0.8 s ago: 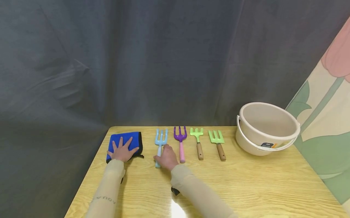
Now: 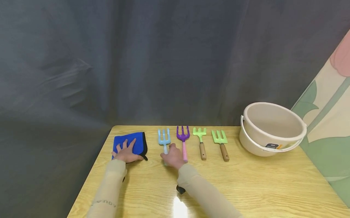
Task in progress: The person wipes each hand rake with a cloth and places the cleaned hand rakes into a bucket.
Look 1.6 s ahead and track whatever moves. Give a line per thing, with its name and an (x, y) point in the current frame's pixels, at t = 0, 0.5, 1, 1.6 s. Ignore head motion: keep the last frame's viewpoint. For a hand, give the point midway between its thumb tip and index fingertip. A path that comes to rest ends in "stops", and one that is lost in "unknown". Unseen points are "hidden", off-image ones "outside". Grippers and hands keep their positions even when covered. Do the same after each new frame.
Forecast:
blue cloth with black trim: (131, 145) (128, 145) (136, 142) (150, 131)
light blue hand rake: (165, 146) (169, 145) (174, 139) (186, 133)
left hand: (143, 148) (134, 139) (132, 126) (150, 119)
right hand: (169, 150) (173, 148) (178, 141) (189, 139)

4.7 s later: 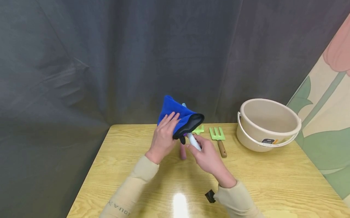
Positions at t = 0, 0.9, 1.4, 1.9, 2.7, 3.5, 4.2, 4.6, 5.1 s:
blue cloth with black trim: (180, 119) (181, 115) (176, 115) (179, 121) (180, 116) (183, 125) (180, 121) (183, 124) (172, 138)
light blue hand rake: (190, 136) (188, 138) (186, 134) (188, 136) (187, 139) (191, 139) (189, 134) (193, 135) (198, 125)
left hand: (184, 124) (186, 121) (184, 120) (185, 127) (187, 120) (190, 127) (187, 120) (188, 124) (169, 126)
right hand: (191, 141) (188, 141) (188, 143) (189, 140) (188, 141) (192, 141) (193, 141) (195, 139) (201, 134)

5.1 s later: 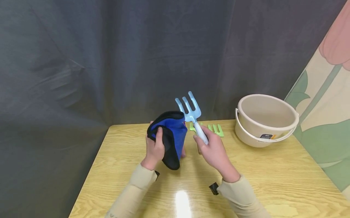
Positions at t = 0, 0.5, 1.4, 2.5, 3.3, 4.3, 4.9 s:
blue cloth with black trim: (170, 136) (162, 131) (155, 121) (165, 124) (157, 123) (157, 125) (159, 125)
light blue hand rake: (195, 122) (195, 122) (184, 131) (184, 131) (183, 133) (183, 136) (182, 138)
left hand: (167, 124) (150, 119) (143, 112) (156, 114) (152, 119) (156, 119) unknown
right hand: (199, 131) (199, 132) (190, 140) (191, 145) (191, 146) (192, 151) (191, 153)

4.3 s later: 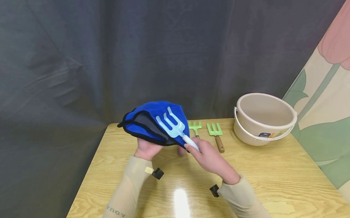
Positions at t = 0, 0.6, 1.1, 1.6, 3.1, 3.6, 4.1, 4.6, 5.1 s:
blue cloth with black trim: (155, 124) (158, 124) (160, 124) (160, 129) (158, 125) (157, 125) (157, 125) (163, 135) (163, 137)
light blue hand rake: (182, 134) (181, 137) (180, 133) (181, 133) (181, 133) (186, 133) (194, 129) (205, 125) (223, 118)
right hand: (191, 149) (189, 152) (188, 147) (190, 147) (190, 147) (197, 147) (202, 142) (213, 139) (229, 131)

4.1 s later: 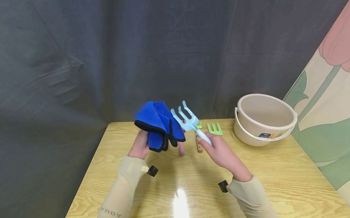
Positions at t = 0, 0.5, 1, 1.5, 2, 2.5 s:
blue cloth with black trim: (159, 124) (164, 135) (164, 136) (163, 138) (165, 137) (166, 167)
light blue hand rake: (195, 128) (206, 125) (224, 118) (249, 108) (267, 101) (273, 100)
left hand: (158, 118) (165, 123) (161, 124) (162, 128) (161, 124) (165, 132)
right hand: (203, 142) (214, 139) (230, 131) (256, 120) (278, 111) (284, 110)

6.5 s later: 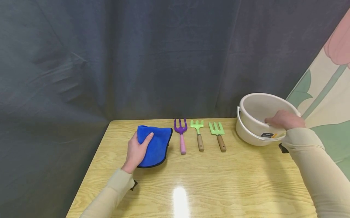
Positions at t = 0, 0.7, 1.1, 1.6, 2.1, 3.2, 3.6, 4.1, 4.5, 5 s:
blue cloth with black trim: (154, 145) (153, 145) (149, 142) (146, 137) (146, 137) (149, 138) (150, 137) (151, 135) (151, 132) (156, 116)
purple hand rake with pink handle: (182, 136) (182, 136) (182, 136) (182, 136) (182, 136) (186, 136) (190, 135) (194, 130) (196, 131) (182, 137)
left hand: (154, 133) (152, 133) (148, 131) (144, 130) (144, 130) (144, 129) (148, 129) (150, 127) (151, 123) (156, 112)
right hand: (276, 124) (266, 95) (239, 103) (197, 131) (187, 140) (191, 138) (193, 136) (196, 133) (198, 135) (186, 143)

